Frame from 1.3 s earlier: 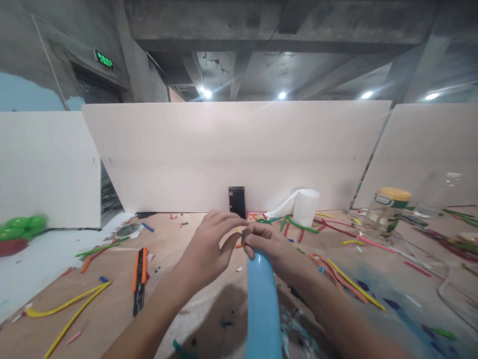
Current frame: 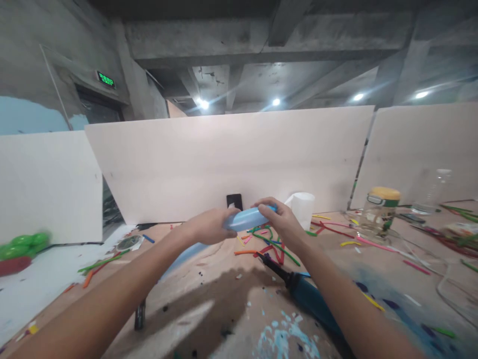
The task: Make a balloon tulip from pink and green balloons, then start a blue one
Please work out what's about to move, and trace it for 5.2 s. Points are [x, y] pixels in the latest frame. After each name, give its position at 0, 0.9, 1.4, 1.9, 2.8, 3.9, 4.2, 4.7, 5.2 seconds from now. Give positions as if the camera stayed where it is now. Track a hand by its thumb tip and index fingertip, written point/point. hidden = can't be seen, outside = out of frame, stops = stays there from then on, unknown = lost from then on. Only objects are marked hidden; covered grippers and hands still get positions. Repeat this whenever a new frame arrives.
long light blue balloon: [243, 220] [159, 178] [176, 159] [235, 158] [231, 178] [265, 193] [205, 178] [207, 186] [193, 181]
left hand: [239, 237]/[247, 221] [226, 213]/[221, 211] [232, 228]/[229, 230] [232, 223]/[249, 222] [241, 252]/[254, 255] [251, 255]/[264, 257] [229, 225]/[230, 232] [230, 237]/[233, 222] [234, 228]/[226, 235]
right hand: [260, 207]/[258, 207] [243, 225]/[244, 231] [238, 236]/[238, 234] [242, 254]/[243, 250] [243, 252]/[243, 245] [242, 237]/[242, 228] [243, 232]/[245, 235] [240, 233]/[236, 245] [229, 246]/[231, 235]

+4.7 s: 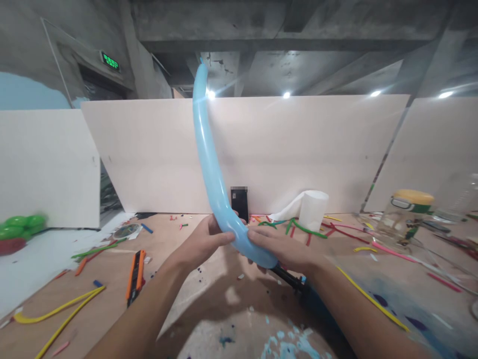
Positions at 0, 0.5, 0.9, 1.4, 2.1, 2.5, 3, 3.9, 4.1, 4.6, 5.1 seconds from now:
long light blue balloon: [211, 175] [195, 168] [173, 180] [146, 212] [164, 189] [192, 183] [201, 188] [165, 206] [193, 179] [196, 171] [197, 178]
left hand: [235, 236]/[239, 218] [240, 225]/[230, 232] [232, 227]/[227, 227] [211, 208]/[209, 217] [205, 199]/[212, 211] [215, 203]/[227, 225] unknown
right hand: [248, 232]/[241, 245] [233, 245]/[235, 232] [242, 228]/[247, 218] [231, 227]/[228, 239] [240, 248]/[232, 221] outside/[195, 290] [223, 336]/[198, 310] [239, 269]/[236, 249] [247, 286]/[235, 284] [254, 280]/[250, 257] [253, 283]/[245, 259]

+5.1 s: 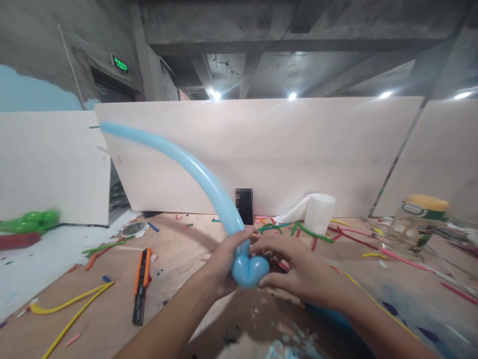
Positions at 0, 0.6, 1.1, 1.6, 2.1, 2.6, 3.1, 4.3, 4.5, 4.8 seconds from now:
long light blue balloon: [205, 179] [213, 172] [239, 185] [297, 193] [319, 276] [325, 298] [282, 291] [353, 288] [358, 303] [349, 298]
left hand: [256, 229]/[263, 236] [268, 278]/[272, 238] [256, 294]/[272, 284] [257, 307]/[255, 303] [241, 234]/[244, 235] [241, 215]/[235, 187] [237, 211]/[230, 192] [242, 225]/[243, 213] [235, 222]/[237, 210] [232, 222]/[231, 207]
right hand: [260, 284]/[252, 260] [260, 264]/[254, 258] [260, 280]/[250, 279] [240, 274]/[245, 272] [246, 220]/[250, 228] [246, 208]/[250, 216] [240, 212]/[235, 225] [249, 224]/[245, 227] [250, 220]/[246, 225] [246, 226]/[241, 231]

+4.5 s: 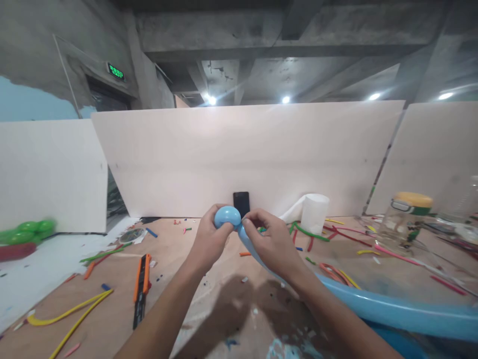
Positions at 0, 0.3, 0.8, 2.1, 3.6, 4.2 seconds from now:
long light blue balloon: [347, 296] [339, 292] [350, 302] [351, 292] [348, 255] [381, 281]
left hand: [233, 224]/[234, 212] [229, 224]/[228, 210] [239, 231]/[232, 215] [245, 239]/[254, 238] [244, 223]/[249, 224] [243, 231]/[246, 217]
right hand: [246, 222]/[242, 227] [242, 228]/[238, 233] [242, 222]/[240, 228] [243, 230]/[240, 220] [251, 239]/[250, 210] [260, 245]/[263, 237]

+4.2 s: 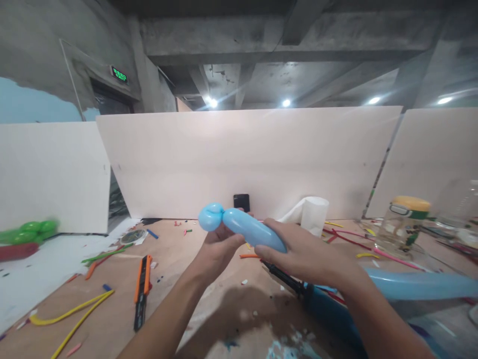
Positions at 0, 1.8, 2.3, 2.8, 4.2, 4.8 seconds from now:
long light blue balloon: [377, 282] [302, 225] [303, 227] [304, 237] [322, 211] [375, 227]
right hand: [261, 246]/[263, 239] [199, 273]/[219, 212] [206, 268]/[221, 215] [227, 251]/[229, 208] [262, 271]/[258, 260] unknown

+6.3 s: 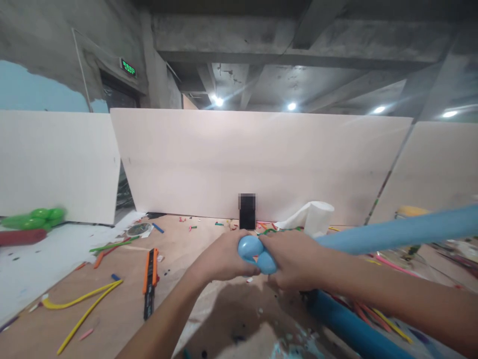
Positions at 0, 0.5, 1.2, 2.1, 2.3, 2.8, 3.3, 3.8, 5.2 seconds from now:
long light blue balloon: [351, 241] [345, 293] [341, 300] [338, 291] [334, 289] [251, 228] [303, 269] [316, 288] [319, 281]
left hand: [258, 274]/[261, 250] [259, 271]/[261, 240] [258, 265]/[268, 256] [269, 256]/[269, 235] [253, 222]/[250, 220] [242, 215]/[236, 214] [243, 236]/[249, 203] [244, 217]/[242, 225] [242, 218]/[239, 217]
right hand: [277, 274]/[266, 256] [271, 271]/[262, 272] [290, 264]/[265, 273] [270, 238]/[289, 285] [263, 230]/[258, 251] [249, 236]/[247, 228] [255, 210]/[252, 227] [249, 233]/[250, 240] [247, 241]/[251, 234]

